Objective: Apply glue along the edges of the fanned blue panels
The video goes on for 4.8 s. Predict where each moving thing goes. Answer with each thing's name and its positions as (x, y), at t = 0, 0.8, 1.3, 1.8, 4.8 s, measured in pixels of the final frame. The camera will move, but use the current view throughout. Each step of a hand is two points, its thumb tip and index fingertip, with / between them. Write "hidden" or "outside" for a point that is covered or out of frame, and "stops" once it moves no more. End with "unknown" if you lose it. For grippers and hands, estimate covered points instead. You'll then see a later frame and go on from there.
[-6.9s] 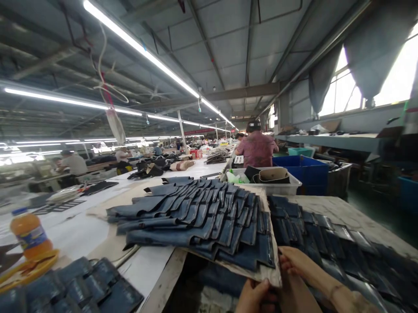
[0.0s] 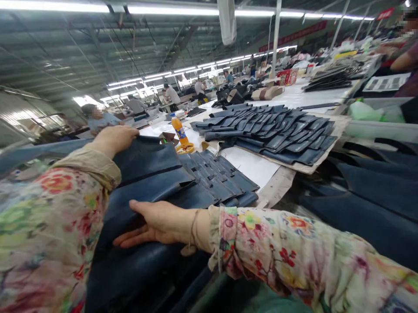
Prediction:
stack of overlapping blue panels: (160, 196) (171, 207) (168, 214) (178, 193) (175, 187)
right hand: (133, 207)/(119, 223) (166, 243)/(164, 228) (198, 234)/(189, 223) (241, 224)/(231, 207) (351, 231)/(342, 218)

